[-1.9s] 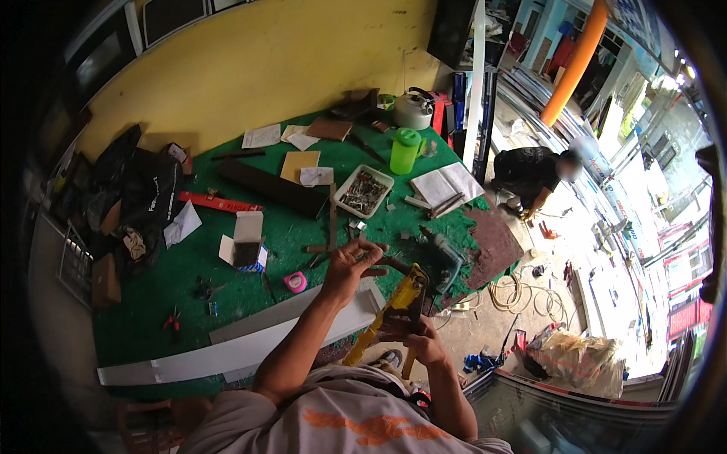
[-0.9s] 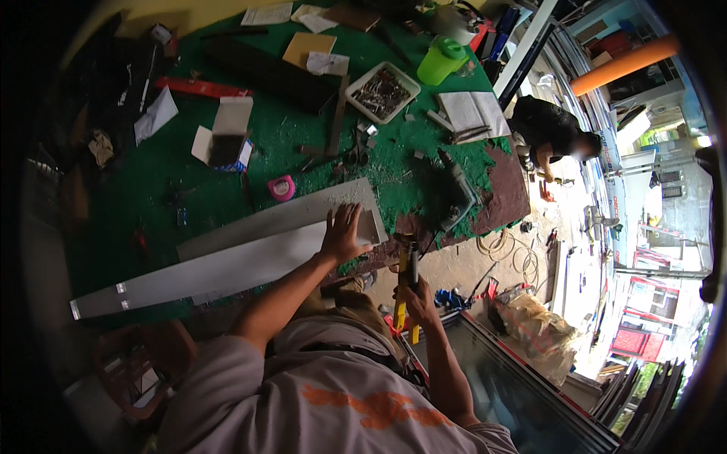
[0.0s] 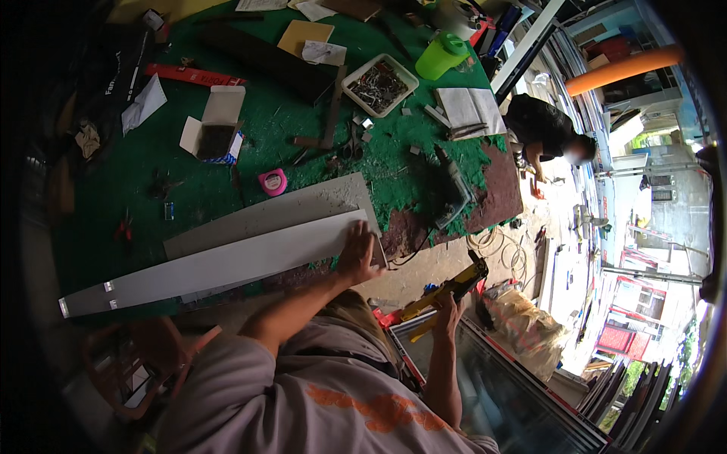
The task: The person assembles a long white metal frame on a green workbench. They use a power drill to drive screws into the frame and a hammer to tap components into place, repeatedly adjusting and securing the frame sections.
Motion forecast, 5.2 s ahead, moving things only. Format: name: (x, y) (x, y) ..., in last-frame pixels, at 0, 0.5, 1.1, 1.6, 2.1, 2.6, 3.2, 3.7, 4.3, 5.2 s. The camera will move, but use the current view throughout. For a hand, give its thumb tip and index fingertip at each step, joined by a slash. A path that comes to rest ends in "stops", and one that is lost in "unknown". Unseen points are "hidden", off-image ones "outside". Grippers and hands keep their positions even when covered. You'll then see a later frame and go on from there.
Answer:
yellow hand rivet gun: (452, 291) (391, 279) (383, 263) (386, 263) (383, 263) (381, 260) (383, 257) (383, 259) (385, 260) (440, 289)
long white metal frame: (227, 264) (224, 265) (220, 265) stops
left hand: (384, 280)/(383, 240) (369, 245)/(361, 205) (371, 243)/(361, 204) (374, 244)/(362, 205) (373, 245)/(363, 204) (370, 244)/(363, 204) (372, 243)/(363, 204) (373, 243)/(364, 204) (373, 244)/(364, 203) (259, 153)/(252, 140)
right hand: (446, 291)/(444, 286) (388, 293)/(387, 286) (379, 279)/(382, 275) (382, 279)/(383, 274) (381, 280)/(383, 273) (373, 273)/(380, 275) (369, 272)/(382, 272) (373, 273)/(386, 278) (371, 271)/(384, 270) (434, 299)/(435, 298)

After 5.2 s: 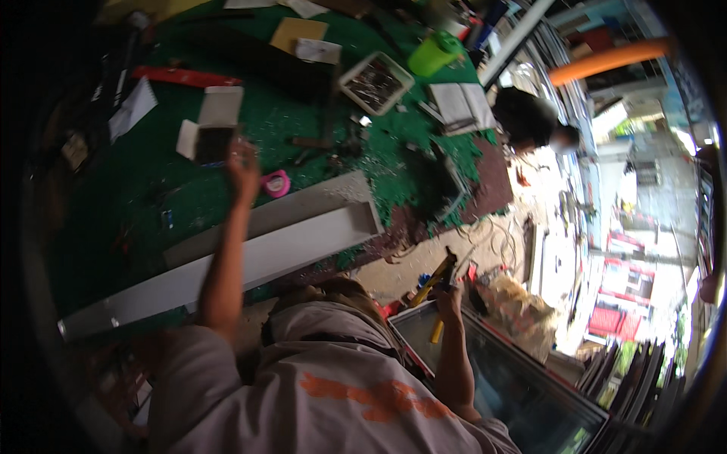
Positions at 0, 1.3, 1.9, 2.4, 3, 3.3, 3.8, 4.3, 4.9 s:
yellow hand rivet gun: (441, 279) (413, 320) (411, 313) (416, 248) (437, 213) (445, 205) (468, 193) (420, 171) (404, 178)
left hand: (259, 155)/(251, 141) (214, 143)/(212, 138) (215, 131)/(207, 137) (319, 190)/(315, 188) (391, 155)/(383, 144) (407, 156)/(398, 149) (427, 205)/(414, 206) (377, 216)/(364, 203) (363, 246)/(352, 203)
right hand: (436, 288)/(437, 288) (407, 322)/(409, 323) (407, 314)/(407, 315) (409, 261)/(411, 257) (431, 220)/(426, 232) (439, 213)/(431, 226) (474, 201)/(448, 212) (407, 179)/(405, 178) (401, 191)/(405, 183)

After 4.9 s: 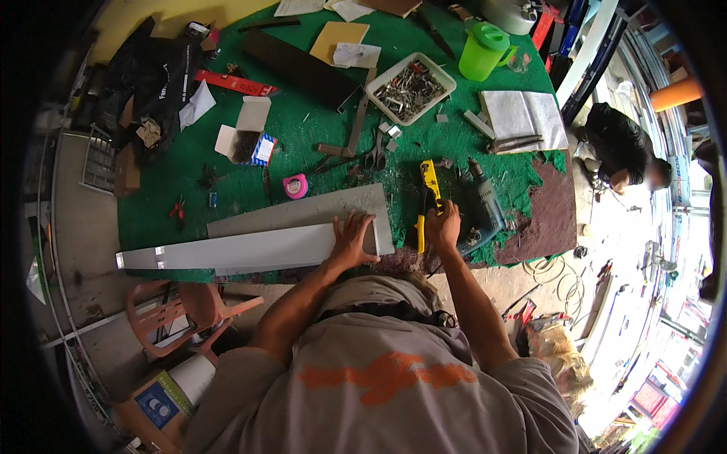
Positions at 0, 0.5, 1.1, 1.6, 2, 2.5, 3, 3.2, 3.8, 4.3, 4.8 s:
teal power drill: (487, 202) (487, 202) (487, 202) (487, 202) (487, 202) (489, 204) (487, 199) (490, 200) (419, 269) (369, 252) (360, 250)
right hand: (429, 212)/(438, 204) (378, 249)/(377, 232) (376, 252)/(378, 231) (373, 255)/(374, 235) (405, 242)/(403, 231) (491, 220)/(488, 226) (497, 210)/(491, 217) (504, 221)/(489, 220) (421, 297)/(441, 264) (377, 290)/(398, 254) (368, 292)/(389, 252)

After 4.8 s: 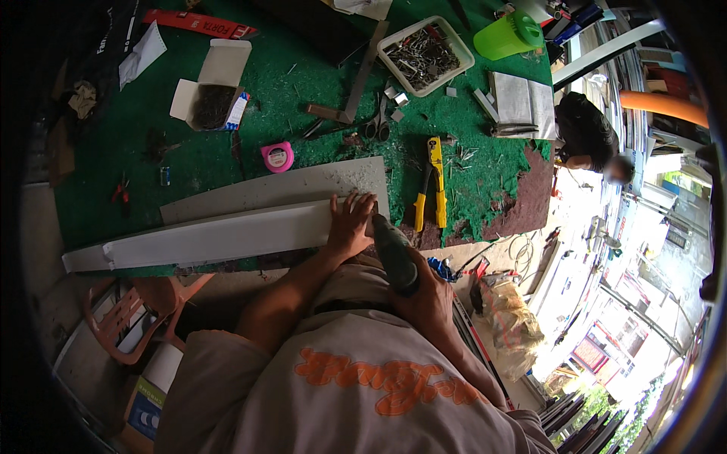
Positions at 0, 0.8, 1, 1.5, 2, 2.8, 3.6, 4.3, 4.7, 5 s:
teal power drill: (394, 253) (392, 247) (389, 246) (386, 245) (386, 240) (388, 238) (389, 240) (386, 240) stops
left hand: (373, 237)/(373, 196) (367, 234)/(373, 197) (364, 227)/(373, 197) (360, 225)/(373, 197) (360, 222)/(371, 193) (357, 221)/(369, 194) (355, 219)/(367, 193) (364, 224)/(372, 193) stops
right hand: (392, 290)/(411, 246) (387, 285)/(406, 240) (385, 284)/(404, 238) (381, 292)/(400, 240) (380, 284)/(399, 234) (384, 282)/(393, 235) (387, 282)/(393, 236) (387, 284)/(393, 233) (386, 275)/(390, 230) (385, 275)/(382, 230)

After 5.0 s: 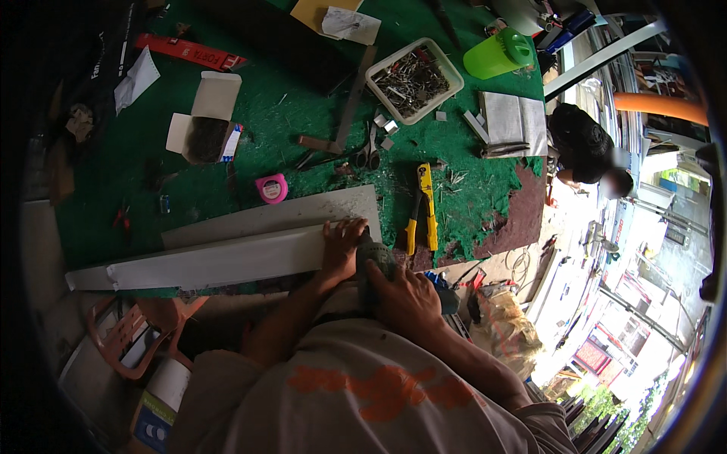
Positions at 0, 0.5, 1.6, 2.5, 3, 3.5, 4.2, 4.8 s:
yellow hand rivet gun: (424, 205) (424, 205) (424, 205) (381, 269) (380, 262) (378, 267) stops
teal power drill: (374, 268) (414, 284) (482, 212) stops
long white metal frame: (218, 261) (215, 261) (229, 268) (208, 270) (206, 269) (209, 269) (200, 269) (213, 259)
left hand: (356, 247)/(365, 221) (365, 257)/(361, 217) (361, 257)/(359, 214) (372, 252)/(368, 213) (375, 250)/(372, 213) (370, 245)/(372, 212) (366, 243)/(376, 216) (368, 252)/(378, 222)
right hand: (376, 302)/(373, 261) (422, 314)/(431, 275) (448, 218)/(469, 212) (378, 277)/(382, 273) (376, 270)/(381, 266) (366, 271)/(372, 269) (373, 270)/(387, 262) (369, 273)/(389, 262)

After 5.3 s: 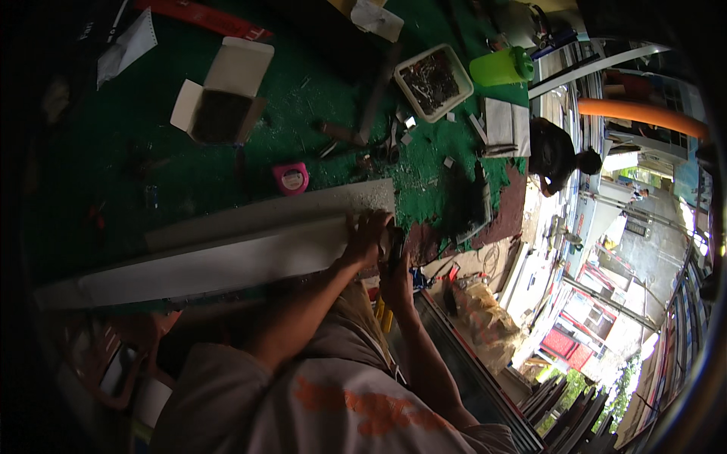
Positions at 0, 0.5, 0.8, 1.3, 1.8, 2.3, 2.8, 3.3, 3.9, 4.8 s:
yellow hand rivet gun: (393, 257) (379, 247) (371, 249) (370, 248) (378, 250) (390, 249) (396, 251) (398, 250) (421, 264) (390, 239)
long white metal frame: (222, 262) (236, 268) (248, 261) (254, 258) (231, 271) (210, 271) (210, 270) (210, 270) (201, 276) (231, 257)
left hand: (374, 243)/(389, 214) (373, 252)/(378, 210) (366, 251)/(368, 208) (371, 252)/(367, 207) (369, 245)/(374, 206) (378, 244)/(383, 207) (385, 246)/(386, 209) (385, 245)/(386, 206) (382, 244)/(384, 201) (315, 251)/(335, 214)
right hand: (381, 264)/(398, 250) (368, 268)/(383, 258) (362, 276)/(374, 268) (362, 275)/(374, 271) (376, 280)/(387, 265) (376, 267)/(384, 261) (383, 264)/(392, 258) (385, 265)/(393, 264) (407, 261)/(406, 265) (380, 259)/(384, 251)

